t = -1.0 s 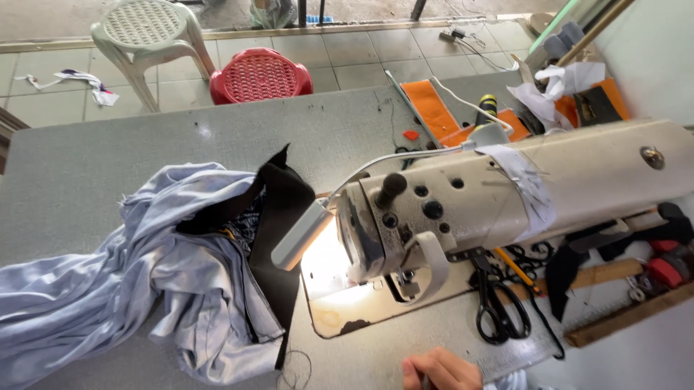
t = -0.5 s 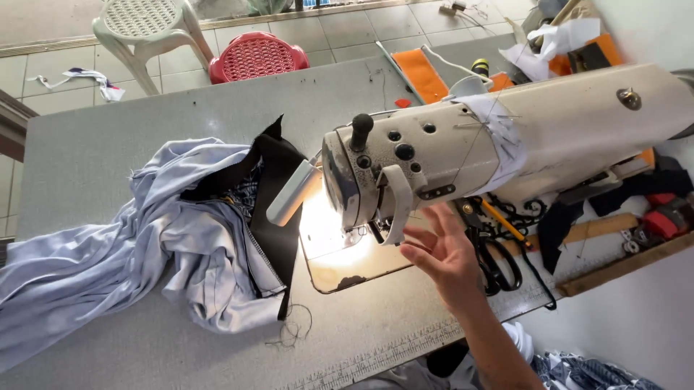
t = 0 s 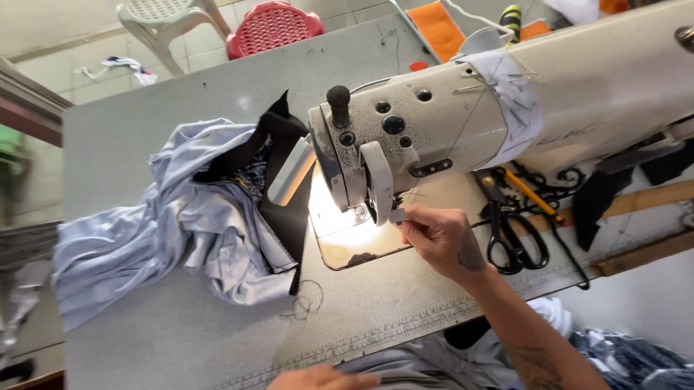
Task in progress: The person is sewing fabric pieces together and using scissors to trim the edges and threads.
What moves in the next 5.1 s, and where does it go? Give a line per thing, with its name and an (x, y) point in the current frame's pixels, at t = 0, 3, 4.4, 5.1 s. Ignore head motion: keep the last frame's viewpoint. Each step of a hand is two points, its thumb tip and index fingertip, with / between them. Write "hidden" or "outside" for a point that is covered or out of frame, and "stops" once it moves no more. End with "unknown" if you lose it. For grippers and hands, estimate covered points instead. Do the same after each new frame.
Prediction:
black tailor scissors: (505, 222) (505, 222) (526, 299) (516, 220)

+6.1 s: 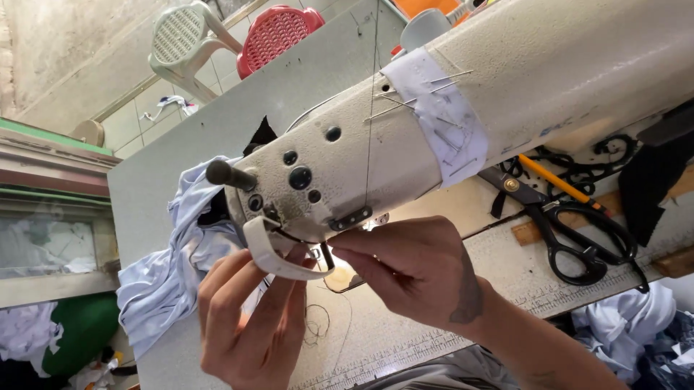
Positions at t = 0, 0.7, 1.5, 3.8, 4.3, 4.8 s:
black tailor scissors: (553, 220) (553, 220) (553, 220) (573, 262) (480, 343) (474, 350)
left hand: (304, 266)/(295, 266) (307, 267)/(313, 261) (234, 346)/(239, 356) (339, 264)/(334, 272) (336, 259)/(332, 275) (326, 264)/(322, 279)
right hand: (346, 249)/(339, 241) (344, 248)/(341, 237) (397, 254)/(388, 242) (630, 327)/(592, 301) outside outside

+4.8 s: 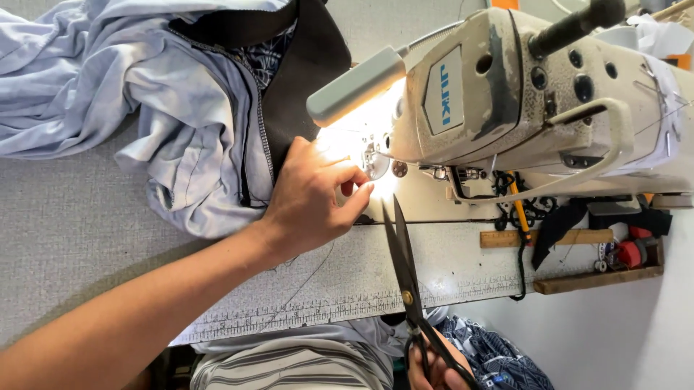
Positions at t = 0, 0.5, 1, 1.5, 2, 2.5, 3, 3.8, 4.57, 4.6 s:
black tailor scissors: (412, 312) (463, 282) (497, 239) stops
left hand: (369, 184)/(352, 198) (370, 170)/(351, 183) (387, 157)/(377, 165) (408, 170)/(411, 175) (392, 151)/(395, 155) (401, 236)/(391, 239) (360, 149)/(358, 150) (361, 139)/(350, 140) stops
right hand: (443, 365)/(415, 355) (461, 310)/(455, 303) (405, 272)/(401, 260) (397, 172)/(399, 189) (391, 195)/(391, 212) (404, 237)/(407, 263) (397, 158)/(397, 177) (388, 161)/(398, 149) (378, 155)/(390, 151) (379, 155)/(390, 152)

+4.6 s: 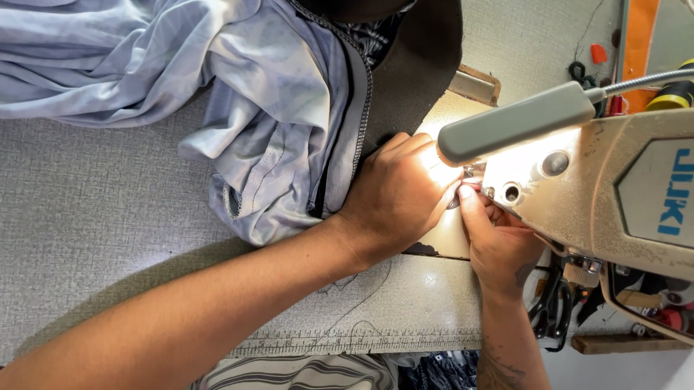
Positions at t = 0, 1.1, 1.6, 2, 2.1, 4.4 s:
black tailor scissors: (553, 303) (553, 303) (553, 303) (553, 303) (553, 303) (533, 317)
left hand: (462, 181)/(449, 178) (450, 280)/(423, 279) (453, 287)/(424, 280) (453, 329)/(420, 311) (452, 330)/(420, 310) (316, 48)/(312, 57)

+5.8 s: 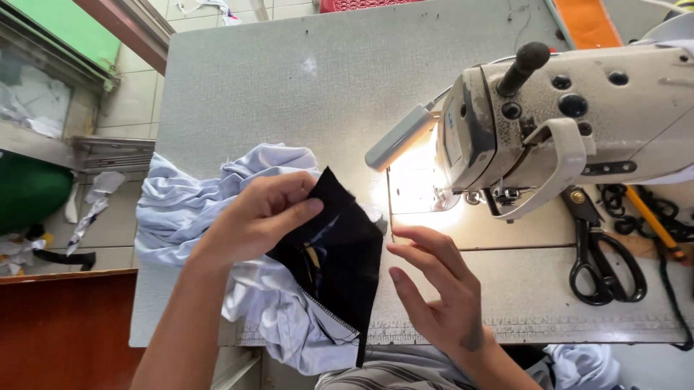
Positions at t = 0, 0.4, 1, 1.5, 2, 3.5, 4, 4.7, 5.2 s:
light blue shirt with black collar: (266, 260) (265, 253) (261, 233) (267, 234) (258, 238) (293, 277) (306, 270) (307, 235) (303, 238)
left hand: (321, 203)/(311, 217) (343, 220)/(347, 231) (388, 252)/(388, 248) (392, 263)/(393, 258) (387, 255)/(390, 255) (407, 274)/(429, 252) (240, 197)/(236, 185) (490, 277)/(489, 270) (468, 263)/(467, 266)
right hand: (399, 268)/(394, 246) (377, 267)/(372, 269) (401, 265)/(394, 263) (406, 260)/(396, 259) (394, 266)/(387, 251) (487, 256)/(484, 252) (486, 261)/(486, 256) (485, 296)/(484, 286) (470, 294)/(462, 290)

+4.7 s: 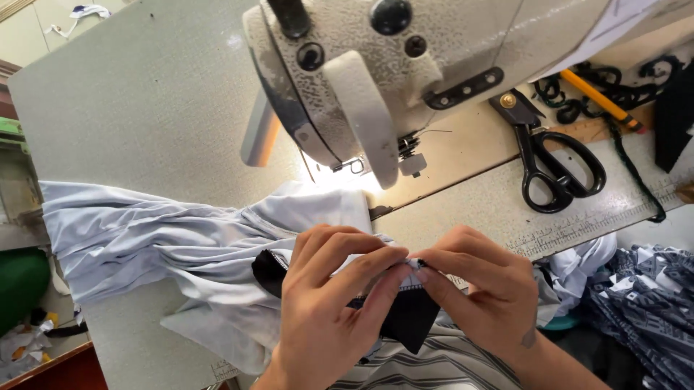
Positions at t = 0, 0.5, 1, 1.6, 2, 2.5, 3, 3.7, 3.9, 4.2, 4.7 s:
left hand: (406, 261)/(402, 254) (384, 248)/(385, 250) (359, 182)/(367, 178) (372, 203)/(367, 188) (373, 203)/(367, 185) (356, 194)/(350, 183) (355, 193)/(351, 187) (342, 191)/(341, 192) (343, 191)/(341, 189) (347, 192)/(343, 184) (343, 186)/(340, 170)
right hand: (419, 272)/(416, 260) (406, 273)/(401, 268) (386, 219)/(381, 198) (396, 236)/(389, 204) (395, 236)/(387, 216) (379, 228)/(373, 204) (383, 151)/(399, 174) (395, 145)/(402, 138) (390, 152)/(395, 143) (386, 179)/(389, 175) (360, 214)/(352, 193)

